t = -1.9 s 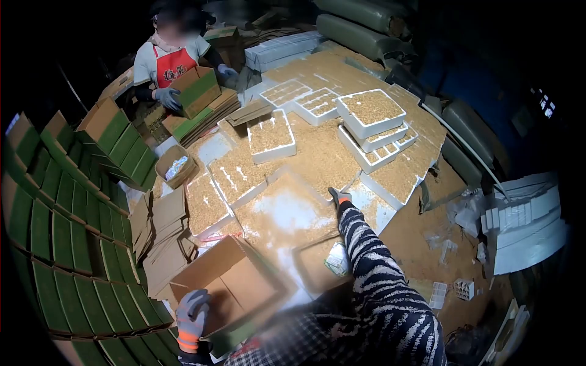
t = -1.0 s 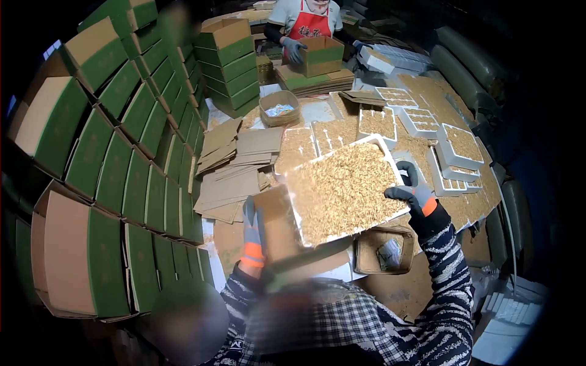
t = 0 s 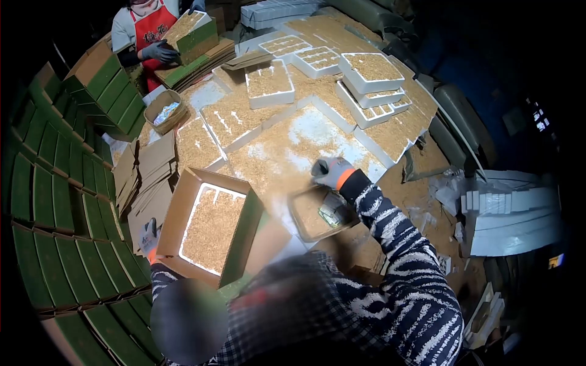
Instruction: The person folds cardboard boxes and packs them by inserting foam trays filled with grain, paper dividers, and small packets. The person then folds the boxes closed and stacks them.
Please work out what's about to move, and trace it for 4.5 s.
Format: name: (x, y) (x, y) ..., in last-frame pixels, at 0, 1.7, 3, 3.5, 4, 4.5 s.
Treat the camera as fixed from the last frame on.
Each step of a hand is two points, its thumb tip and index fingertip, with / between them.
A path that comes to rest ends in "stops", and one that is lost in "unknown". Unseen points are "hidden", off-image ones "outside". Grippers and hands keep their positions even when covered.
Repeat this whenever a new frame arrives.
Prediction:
green and brown cardboard box: hidden (194, 304) (194, 304) (221, 253) (207, 253) (207, 244)
brown paper divider: (151, 215) (220, 229) hidden hidden hidden hidden
left hand: (159, 232)/(153, 220) (206, 258)/(200, 256) unknown
right hand: (314, 187)/(316, 178) (229, 217)/(212, 191) unknown

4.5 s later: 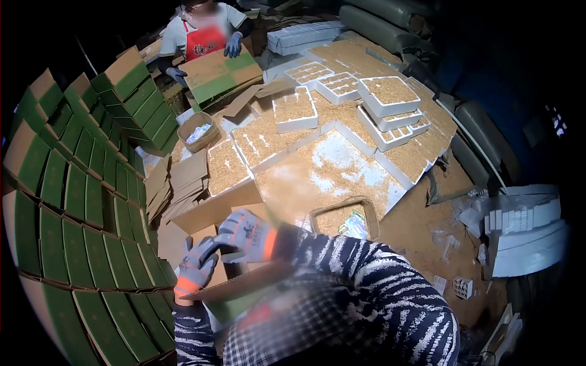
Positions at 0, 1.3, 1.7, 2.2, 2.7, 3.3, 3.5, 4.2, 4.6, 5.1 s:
green and brown cardboard box: (229, 247) (241, 241) (237, 249) (223, 244) (234, 244) (236, 257) (247, 271) (218, 261) (229, 253) (267, 225)
white foam tray of grain: (226, 167) (226, 167) (224, 167) (230, 192) (242, 151) (237, 179) (232, 233) (227, 257) (285, 205) (285, 205)
small brown basket of packets: (344, 222) (355, 180) (359, 174) stops
left hand: (216, 259)/(217, 245) (223, 273)/(221, 262) (205, 279)/(183, 269) (204, 278)/(187, 272) (208, 278)/(189, 269) (208, 272)/(188, 259) (205, 274)/(185, 264) (195, 291)/(174, 271) (180, 283)/(174, 277) (220, 266)/(213, 260)
right hand: (228, 260)/(217, 241) (330, 209)/(321, 197) (242, 193)/(236, 185) (216, 168)/(214, 161) (243, 127)/(249, 114) (234, 134)/(233, 123) (220, 207)/(217, 178) (245, 230)/(231, 217) (361, 222)/(355, 212) (346, 214)/(346, 185)

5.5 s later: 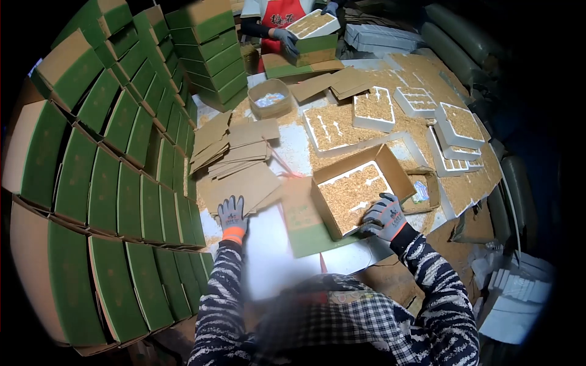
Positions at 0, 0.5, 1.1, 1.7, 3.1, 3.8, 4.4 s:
green and brown cardboard box: (359, 192) (346, 194) (352, 196) (352, 196) (350, 198) (125, 98) hidden
green and brown cardboard box: (307, 220) (307, 220) (307, 220) (307, 220) (307, 220) (307, 220) (325, 215)
brown paper divider: (240, 188) (249, 173) (262, 170) (312, 160) (341, 205) (127, 122) (19, 223)
left hand: (246, 217)/(240, 196) (243, 195)/(243, 181) (268, 214)/(265, 203) (318, 210)/(328, 192) (328, 217)/(304, 204) unknown
right hand: (367, 229)/(366, 220) (391, 212)/(394, 194) (410, 197)/(412, 197) (413, 175)/(412, 172) (374, 204)/(368, 179) (297, 115)/(275, 70) unknown

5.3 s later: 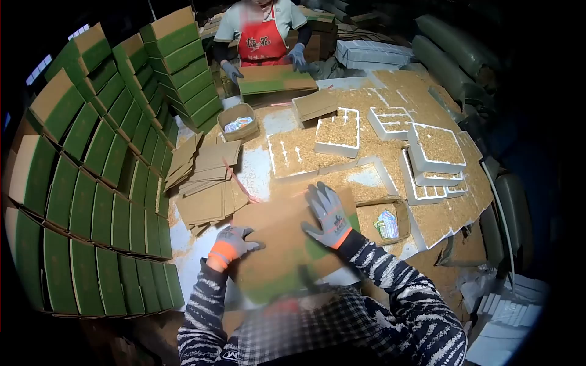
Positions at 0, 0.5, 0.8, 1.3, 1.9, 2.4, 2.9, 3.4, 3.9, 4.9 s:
green and brown cardboard box: (288, 240) (296, 247) (309, 225) (318, 225) (279, 218) (278, 225) (279, 225) (265, 247) (295, 231) (295, 231)
white foam tray of grain: (338, 131) (338, 131) (338, 131) (338, 131) (338, 131) (352, 143) (350, 154) (293, 214) (289, 229) (301, 234)
brown paper divider: (206, 206) (206, 206) (206, 206) (206, 206) (206, 206) (206, 206) (206, 206) (206, 206) (207, 205) (296, 180)
left hand: (262, 247)/(251, 237) (244, 238)/(241, 234) (280, 229)/(289, 218) (219, 224)/(216, 215) (281, 263)/(280, 254) (272, 278)/(275, 266) (241, 242)/(225, 229) (244, 222)/(251, 212) (230, 209)/(211, 200) (261, 230)/(268, 221)
right hand: (305, 228)/(304, 202) (334, 252)/(332, 248) (306, 250)/(304, 237) (315, 236)/(304, 210) (344, 191)/(343, 183) (378, 164)/(377, 154) (372, 166)/(380, 156) (323, 213)/(329, 172) (318, 223)/(323, 221) (326, 233)/(322, 224)

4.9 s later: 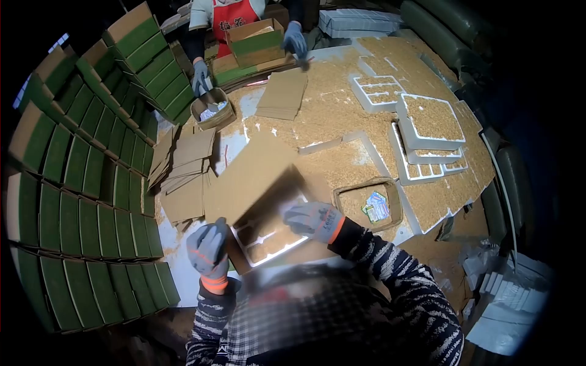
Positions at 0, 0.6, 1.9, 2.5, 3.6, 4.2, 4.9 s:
green and brown cardboard box: (270, 233) (260, 221) (167, 254) stops
green and brown cardboard box: (316, 209) (316, 209) (268, 230) (268, 226) (266, 212) (248, 238) (250, 239)
white foam tray of grain: (268, 136) (268, 136) (268, 136) (268, 136) (268, 136) (268, 136) (295, 126)
brown paper divider: (252, 178) (260, 226) (165, 257) stops
left hand: (221, 236)/(224, 228) (215, 247)/(206, 224) (240, 261)/(233, 246) (233, 239)/(226, 223) (188, 226)/(192, 214) (236, 271)/(241, 258) (207, 244)/(194, 227)
right hand: (298, 230)/(293, 220) (323, 194)/(321, 164) (265, 276)/(253, 251) (279, 236)/(273, 221) (280, 230)/(277, 200) (286, 175)/(288, 170) (297, 134)/(313, 138)

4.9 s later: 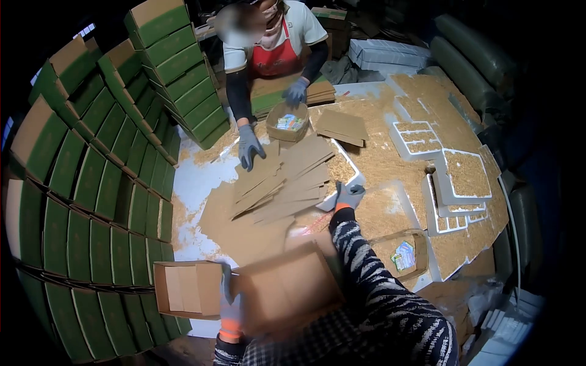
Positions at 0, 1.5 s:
green and brown cardboard box: (286, 288) (300, 282)
white foam tray of grain: (339, 174) (304, 293)
left hand: (242, 293)/(227, 273) (246, 259)/(231, 245)
right hand: (339, 181)/(353, 186) (333, 263)/(337, 244)

